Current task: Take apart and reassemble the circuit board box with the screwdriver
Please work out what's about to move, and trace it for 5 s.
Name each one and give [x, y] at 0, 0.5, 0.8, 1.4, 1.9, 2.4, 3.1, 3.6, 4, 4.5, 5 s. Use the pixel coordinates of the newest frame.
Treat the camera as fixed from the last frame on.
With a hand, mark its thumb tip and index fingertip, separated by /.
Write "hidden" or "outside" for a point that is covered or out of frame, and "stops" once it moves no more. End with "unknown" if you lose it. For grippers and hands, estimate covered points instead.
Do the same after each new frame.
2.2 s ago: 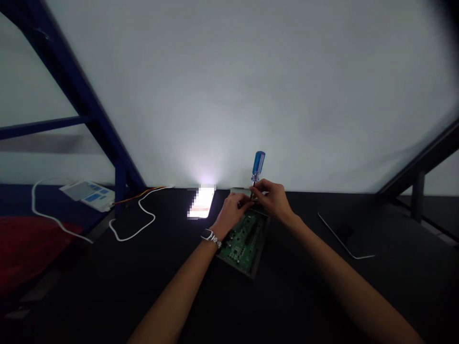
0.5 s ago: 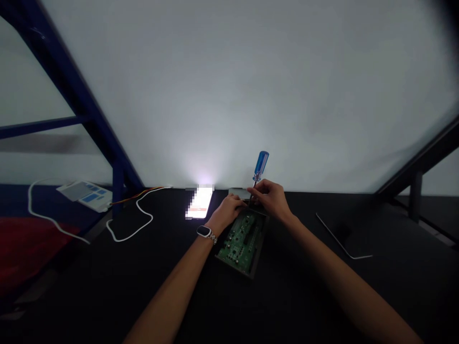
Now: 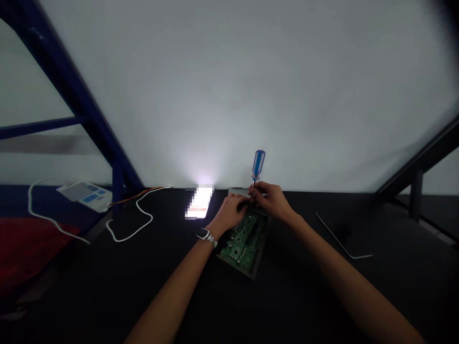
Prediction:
blue-handled screwdriver: [255, 175] [255, 176] [257, 174] [257, 176] [257, 175] [257, 174] [257, 175] [258, 177] [260, 173] [285, 191] [286, 195]
left hand: [248, 207]/[254, 202] [254, 204]/[251, 205] [253, 205]/[256, 203] [252, 204]/[254, 203] [252, 205]/[254, 202] [253, 205]/[254, 201] [253, 204]/[255, 203] [253, 205]/[254, 203] [249, 206]/[250, 202] [242, 222]/[243, 220] [243, 220]/[244, 221]
right hand: [251, 190]/[249, 192] [251, 190]/[253, 194] [254, 191]/[249, 192] [253, 192]/[249, 192] [253, 194]/[251, 195] [254, 193]/[251, 194] [254, 189]/[250, 189] [253, 193]/[249, 192] [253, 194]/[254, 198] [267, 202]/[266, 201] [265, 205]/[266, 204]

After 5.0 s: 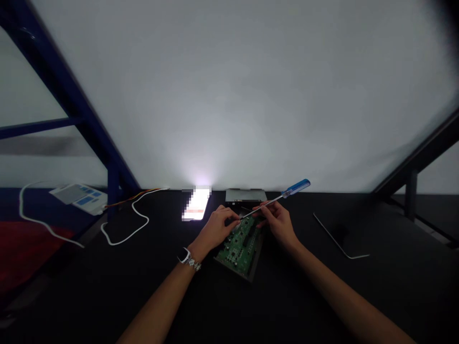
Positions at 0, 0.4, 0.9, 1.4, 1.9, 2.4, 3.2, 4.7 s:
blue-handled screwdriver: [283, 196] [284, 200] [286, 203] [281, 203] [281, 203] [295, 198] [286, 178] [258, 177]
green circuit board: [240, 244] [240, 244] [240, 244] [240, 244] [240, 244] [239, 243] [262, 240] [262, 241]
gray metal box tray: [242, 247] [242, 247] [242, 247] [242, 247] [242, 247] [242, 247] [264, 241] [264, 242]
left hand: [240, 221]/[242, 222] [238, 217]/[239, 216] [228, 207]/[228, 208] [228, 211]/[231, 212] [230, 212]/[234, 214] [250, 214]/[255, 209] [246, 212]/[249, 213] [254, 207]/[253, 207]
right hand: [262, 206]/[263, 206] [265, 205]/[267, 205] [269, 202]/[271, 204] [264, 205]/[266, 206] [264, 206]/[265, 207] [274, 201]/[278, 198] [266, 193]/[267, 192] [250, 196]/[248, 193]

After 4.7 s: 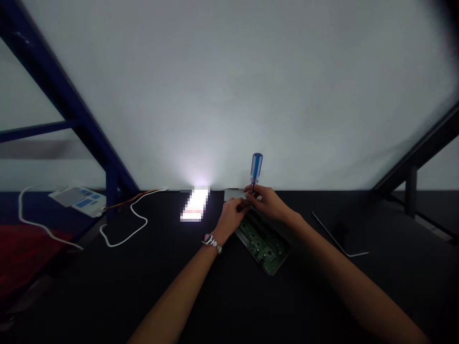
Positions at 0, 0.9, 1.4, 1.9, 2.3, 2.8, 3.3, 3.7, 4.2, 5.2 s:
left hand: [252, 207]/[251, 207] [243, 211]/[248, 209] [252, 204]/[255, 203] stops
right hand: [247, 195]/[245, 193] [254, 182]/[258, 187] [254, 187]/[250, 182] [251, 188]/[253, 192] [251, 191]/[248, 191] [250, 188]/[253, 192] [248, 191]/[248, 188] [250, 192]/[247, 194] [250, 191]/[249, 194] [249, 193]/[251, 195]

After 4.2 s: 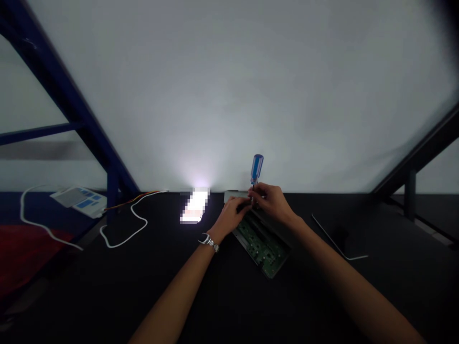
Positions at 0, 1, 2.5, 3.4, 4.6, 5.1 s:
blue-handled screwdriver: [255, 178] [255, 178] [260, 178] [282, 193] [286, 202] [285, 203]
left hand: [252, 208]/[254, 203] [253, 207]/[251, 206] [238, 218]/[241, 213] [243, 225]/[242, 222] [239, 211]/[239, 213] [238, 211]/[237, 208]
right hand: [250, 193]/[250, 196] [249, 195]/[251, 197] [253, 197]/[250, 197] [268, 201]/[266, 202] stops

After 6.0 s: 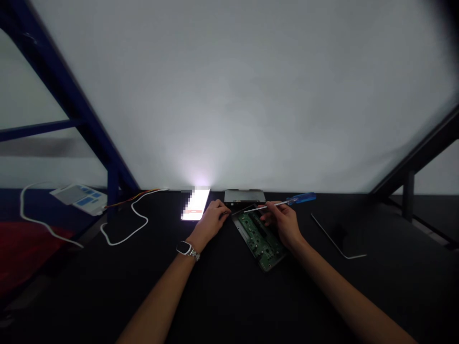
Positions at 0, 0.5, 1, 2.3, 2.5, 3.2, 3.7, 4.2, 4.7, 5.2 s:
blue-handled screwdriver: [284, 203] [284, 202] [288, 204] [265, 206] stops
green circuit board: [258, 238] [258, 238] [259, 239] [250, 241] [249, 240] [253, 239] [253, 238] [251, 239] [247, 238] [247, 234]
left hand: [228, 214]/[233, 214] [229, 215]/[234, 213] [228, 212]/[233, 213] [241, 211]/[243, 212] [242, 210]/[243, 212] [240, 209]/[243, 210] [235, 211]/[243, 209] [234, 214]/[241, 211] [237, 207]/[240, 205] [240, 207]/[238, 198]
right hand: [269, 203]/[267, 205] [268, 204]/[267, 206] [269, 202]/[269, 205] [265, 215]/[271, 223] [264, 215]/[271, 222] [265, 216]/[270, 219] [265, 214]/[271, 217] [249, 228]/[254, 230] [246, 228]/[251, 232] [247, 222]/[254, 230]

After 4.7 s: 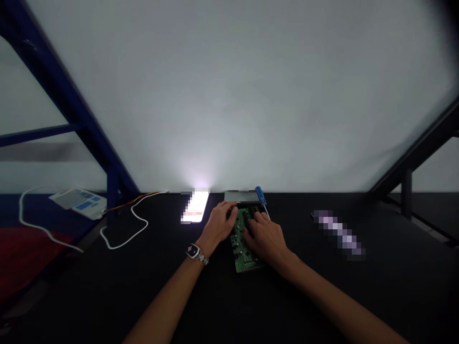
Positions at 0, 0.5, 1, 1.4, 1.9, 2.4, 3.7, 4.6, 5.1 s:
green circuit board: [248, 239] [248, 235] [250, 218] [247, 222] [248, 214] [247, 214] [251, 218] [257, 215] [239, 220]
left hand: [237, 208]/[240, 206] [240, 208]/[238, 199] [251, 231]/[252, 201] [241, 220]/[249, 194] [234, 210]/[235, 186] [237, 207]/[234, 186] [243, 205]/[251, 207] [240, 202]/[244, 204] [233, 200]/[249, 207]
right hand: [246, 228]/[252, 232] [248, 223]/[254, 230] [253, 219]/[252, 217] [254, 224]/[248, 218] [263, 210]/[261, 219] [266, 218]/[260, 209] [259, 217]/[255, 209] [262, 209]/[265, 214] [252, 219]/[253, 216]

